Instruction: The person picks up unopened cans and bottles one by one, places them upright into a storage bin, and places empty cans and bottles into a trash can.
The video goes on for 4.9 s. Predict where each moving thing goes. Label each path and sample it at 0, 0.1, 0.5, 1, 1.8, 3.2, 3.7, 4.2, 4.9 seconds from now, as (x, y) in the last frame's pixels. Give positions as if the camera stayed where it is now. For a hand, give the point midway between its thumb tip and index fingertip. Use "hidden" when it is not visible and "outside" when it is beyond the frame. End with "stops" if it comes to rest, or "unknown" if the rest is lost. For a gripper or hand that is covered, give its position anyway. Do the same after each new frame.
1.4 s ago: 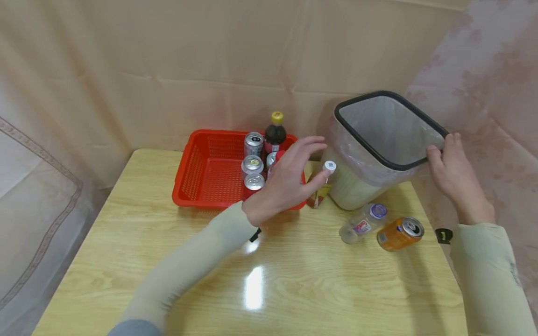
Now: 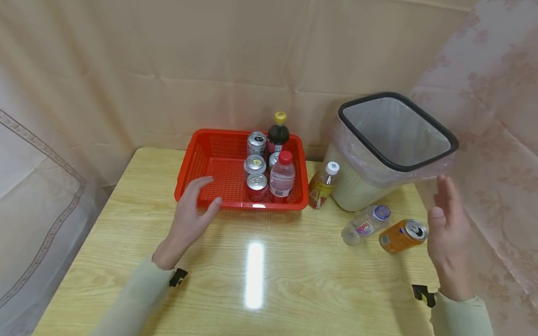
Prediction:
clear plastic bottle with purple cap: (366, 225) (366, 225) (366, 225) (366, 225) (367, 225) hidden hidden (412, 124) hidden
left hand: (219, 189) (218, 190) (216, 193) (214, 195) (210, 195) stops
right hand: (438, 186) (426, 192) (386, 206) (376, 211) (372, 213) unknown

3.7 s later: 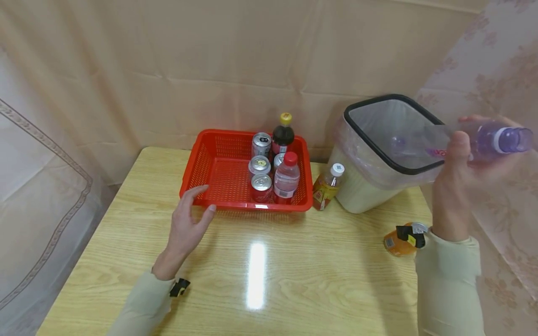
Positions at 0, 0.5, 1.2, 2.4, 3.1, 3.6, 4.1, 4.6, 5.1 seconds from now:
orange soda can: (405, 240) (405, 240) (405, 240) (405, 240) (405, 240) (405, 240) (408, 239) (408, 239) (418, 234)

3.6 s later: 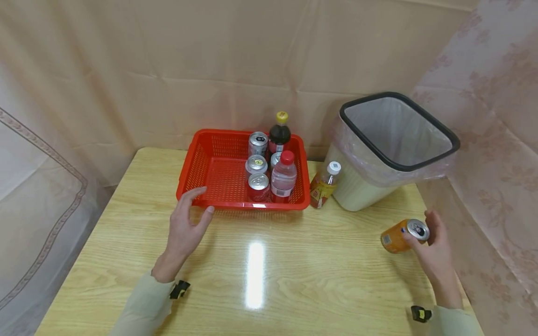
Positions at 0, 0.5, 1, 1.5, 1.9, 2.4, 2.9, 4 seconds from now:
orange soda can: (404, 236) (404, 236) (404, 235) (414, 229) (435, 219) (459, 200) (456, 160) (397, 145)
left hand: (210, 198) (210, 198) (212, 197) (211, 198) (212, 198) (213, 198) (208, 195) (188, 188)
right hand: (420, 221) (408, 225) (409, 227) (417, 219) (442, 207) (475, 185) (474, 143) (403, 124)

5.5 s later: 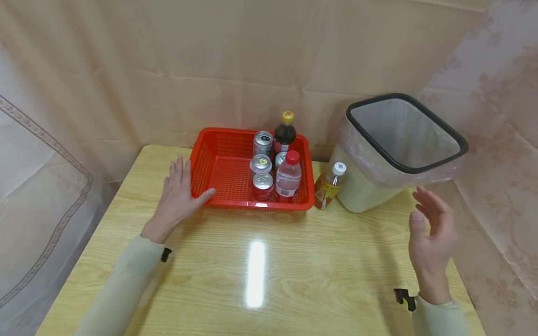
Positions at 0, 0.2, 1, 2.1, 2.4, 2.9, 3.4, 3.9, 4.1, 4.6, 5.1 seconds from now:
amber drink bottle with white cap: (329, 187) (329, 187) (329, 187) (329, 185) (329, 185) (329, 190) (332, 196) (338, 203) (341, 203) (330, 199) hidden
right hand: (421, 198) (412, 201) (354, 198) (333, 173) (333, 173) (332, 177) (337, 183) (343, 191) (344, 192) (332, 187) unknown

